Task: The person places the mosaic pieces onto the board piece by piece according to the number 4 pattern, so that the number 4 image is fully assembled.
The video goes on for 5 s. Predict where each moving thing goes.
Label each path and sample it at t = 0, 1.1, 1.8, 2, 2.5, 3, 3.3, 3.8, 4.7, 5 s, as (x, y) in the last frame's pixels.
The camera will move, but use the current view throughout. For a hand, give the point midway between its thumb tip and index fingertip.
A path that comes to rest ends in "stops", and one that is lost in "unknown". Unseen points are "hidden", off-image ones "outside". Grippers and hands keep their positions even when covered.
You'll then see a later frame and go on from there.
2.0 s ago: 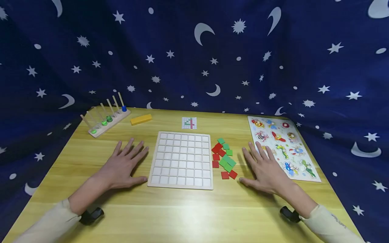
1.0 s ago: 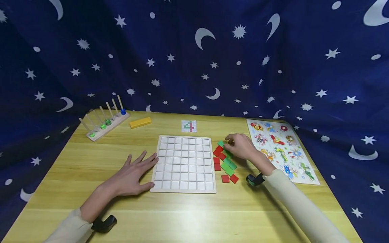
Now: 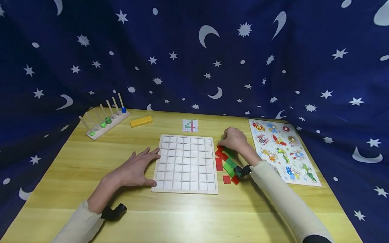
green square mosaic tile: hidden (206, 137) (198, 135) (199, 134) (194, 138) stops
right hand: (227, 144) (208, 139) (201, 137) (201, 136) (196, 139) (196, 141) (196, 141) (196, 142) (228, 146) (233, 152)

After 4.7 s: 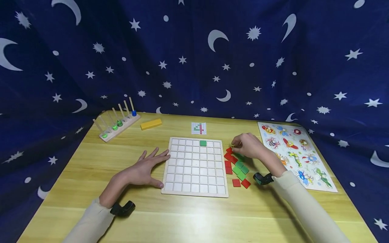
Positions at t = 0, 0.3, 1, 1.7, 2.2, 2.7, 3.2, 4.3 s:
green square mosaic tile: (234, 148) (237, 151) (229, 142) (200, 145) (195, 147) stops
right hand: (237, 149) (242, 154) (233, 144) (203, 147) (198, 151) (199, 153) (224, 144) (246, 160)

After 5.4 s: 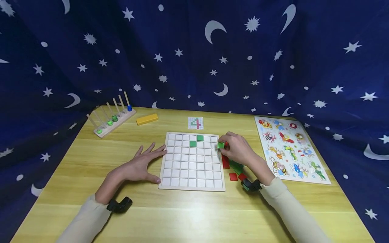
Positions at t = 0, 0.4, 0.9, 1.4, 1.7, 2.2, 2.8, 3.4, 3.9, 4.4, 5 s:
light green square mosaic tile: (221, 145) (205, 144) (191, 147) (186, 149) stops
light green square mosaic tile: (238, 170) (238, 170) (238, 170) (238, 170) (238, 170) (238, 170) (238, 170) (239, 169) (242, 167) (244, 167) (223, 157)
right hand: (225, 147) (208, 146) (194, 149) (189, 152) (191, 154) (192, 149) (227, 152) (241, 171) (247, 171) (249, 170) (226, 160)

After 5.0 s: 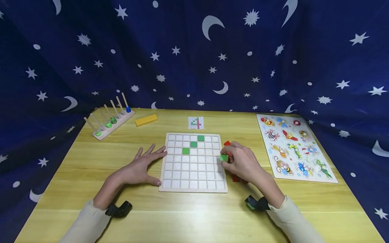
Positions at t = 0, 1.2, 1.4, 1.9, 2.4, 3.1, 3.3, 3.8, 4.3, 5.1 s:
light green square mosaic tile: (224, 158) (179, 157) stops
green square mosaic tile: (245, 162) (245, 162) (245, 162) (245, 162) (245, 162) (246, 159) (246, 159) (246, 157) (243, 151) (195, 160)
right hand: (227, 160) (182, 160) (179, 159) (179, 162) (181, 162) (227, 159) (238, 158) (252, 160) (248, 153) (198, 162)

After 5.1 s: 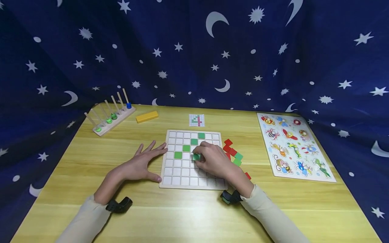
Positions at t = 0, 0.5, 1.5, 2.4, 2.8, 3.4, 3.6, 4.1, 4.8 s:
green square mosaic tile: (196, 157) (183, 160) (177, 163) stops
light green square mosaic tile: (237, 162) (237, 162) (237, 162) (237, 162) (237, 163) (237, 163) (237, 165) (236, 161) (210, 159)
right hand: (199, 159) (185, 163) (181, 166) (218, 160) (238, 165) (242, 167) (241, 168) (240, 164) (214, 161)

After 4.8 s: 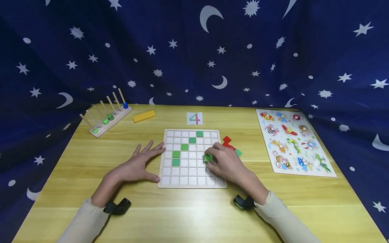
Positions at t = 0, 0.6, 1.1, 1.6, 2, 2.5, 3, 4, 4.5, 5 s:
light green square mosaic tile: (208, 158) (193, 159) (186, 161) stops
green square mosaic tile: (238, 153) (238, 153) (238, 153) (238, 153) (238, 153) (238, 153) (238, 152) (231, 151) (210, 155) (196, 160)
right hand: (212, 160) (196, 161) (189, 163) (189, 166) (192, 162) (222, 148) (242, 150) (233, 153) (212, 158) (199, 163)

